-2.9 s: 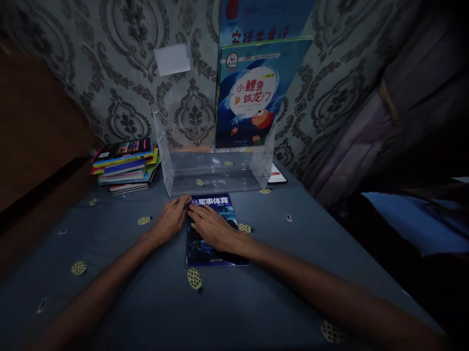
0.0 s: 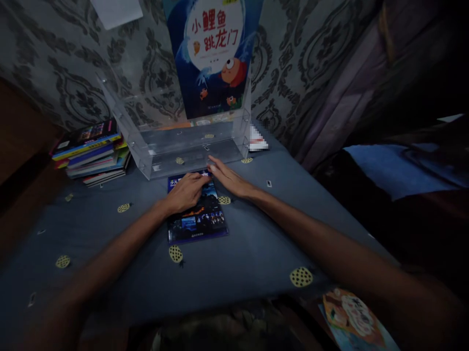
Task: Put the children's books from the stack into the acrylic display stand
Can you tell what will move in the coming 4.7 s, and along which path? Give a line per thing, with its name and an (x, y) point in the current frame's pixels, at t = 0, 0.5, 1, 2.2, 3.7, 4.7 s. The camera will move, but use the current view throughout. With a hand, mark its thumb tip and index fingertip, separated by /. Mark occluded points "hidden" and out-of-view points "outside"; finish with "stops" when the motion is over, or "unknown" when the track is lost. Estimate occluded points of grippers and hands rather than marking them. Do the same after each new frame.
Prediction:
dark blue military sports book: (196, 207) (196, 205) (193, 205) (193, 200) (189, 208) (185, 211)
left hand: (200, 188)/(213, 183) (200, 247)/(231, 241) (168, 234)/(183, 216) (171, 187)/(174, 183) (199, 212)/(203, 203) (172, 200)/(168, 188)
right hand: (210, 167)/(206, 155) (207, 171)/(205, 157) (166, 261)/(163, 216) (208, 189)/(203, 177) (225, 179)/(218, 174) (192, 227)/(196, 195)

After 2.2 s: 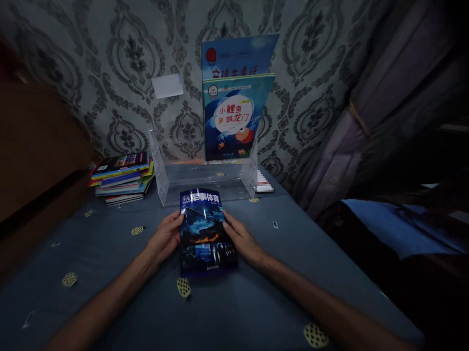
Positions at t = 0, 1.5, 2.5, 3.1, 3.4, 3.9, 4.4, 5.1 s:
dark blue military sports book: (205, 230) (201, 237) (196, 241) (200, 239) (208, 236) (207, 219) (205, 218) (207, 207)
left hand: (189, 215)/(190, 212) (211, 243)/(214, 235) (185, 228)/(182, 215) (183, 227)/(185, 215) (185, 230)/(185, 214) (182, 213)/(190, 205) (181, 208)/(192, 210) (193, 214)/(196, 202)
right hand: (221, 221)/(215, 210) (236, 215)/(229, 209) (202, 258)/(207, 226) (222, 227)/(222, 211) (229, 226)/(225, 205) (233, 219)/(225, 203) (230, 223)/(227, 221) (231, 210)/(232, 206)

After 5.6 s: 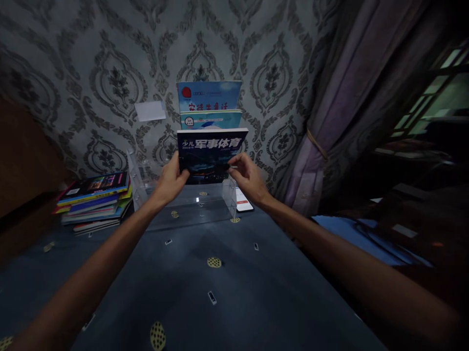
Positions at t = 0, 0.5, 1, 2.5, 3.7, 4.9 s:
dark blue military sports book: (210, 156) (214, 166) (213, 171) (213, 173) stops
right hand: (226, 168)/(230, 165) (232, 173)/(230, 170) (237, 173)/(229, 165) (237, 176)/(230, 169) (237, 182)/(230, 175) (211, 239)/(205, 240)

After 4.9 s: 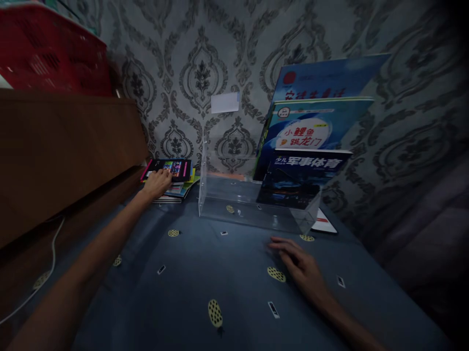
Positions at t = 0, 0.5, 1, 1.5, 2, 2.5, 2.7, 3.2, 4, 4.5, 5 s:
pink and black mystery exploration book: (168, 170) (166, 171) (153, 198) (162, 233) (226, 272) (247, 279) stops
left hand: (172, 182)/(172, 177) (166, 179)/(168, 176) (148, 211)/(157, 208) (141, 246)/(164, 237) (199, 279)/(223, 276) (209, 279)/(232, 286) (214, 276)/(236, 285) (210, 272)/(234, 279) (240, 255)/(255, 253) (232, 262)/(247, 260) (207, 271)/(226, 266)
right hand: (279, 249)/(269, 248) (279, 249)/(268, 248) (277, 251)/(268, 249) (277, 253)/(266, 251) (272, 259)/(259, 258) (207, 257)/(200, 242) (212, 252)/(208, 233) (253, 251)/(245, 232) (266, 244)/(252, 228) (258, 255)/(249, 233) (256, 260)/(249, 234)

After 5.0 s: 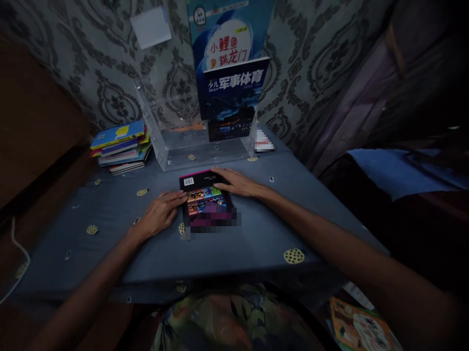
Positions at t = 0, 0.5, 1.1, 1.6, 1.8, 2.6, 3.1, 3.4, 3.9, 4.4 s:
pink and black mystery exploration book: (205, 200) (205, 201) (206, 201) (208, 199) (207, 199) (214, 245) (218, 212) (208, 175) (212, 195) (210, 198)
left hand: (175, 207)/(190, 198) (176, 232)/(195, 223) (213, 198)/(230, 194) (208, 234)/(231, 230) (189, 237)/(209, 229) (185, 288)/(205, 270) (171, 215)/(185, 214) (181, 176)/(187, 183) (187, 191)/(185, 188) (189, 191)/(192, 178)
right hand: (213, 186)/(208, 170) (213, 186)/(208, 170) (214, 175)/(207, 168) (212, 182)/(208, 169) (212, 187)/(209, 173) (242, 289)/(213, 261) (235, 217)/(228, 214) (227, 186)/(225, 194) (223, 196)/(234, 199) (194, 200)/(186, 189)

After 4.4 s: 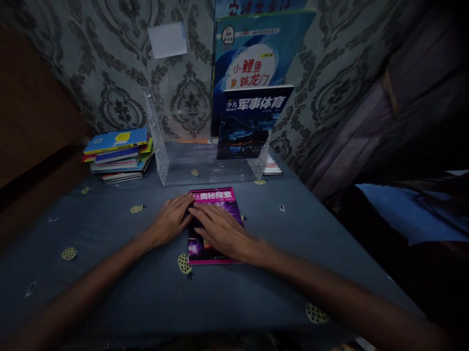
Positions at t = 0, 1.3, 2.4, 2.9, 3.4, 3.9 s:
left hand: (191, 213)/(195, 197) (197, 216)/(200, 202) (224, 203)/(233, 198) (226, 217)/(244, 216) (229, 255)/(259, 257) (221, 257)/(241, 255)
right hand: (198, 227)/(189, 212) (234, 187)/(224, 185) (235, 185)/(225, 181) (234, 186)/(224, 182) (233, 187)/(224, 184) (225, 204)/(219, 190)

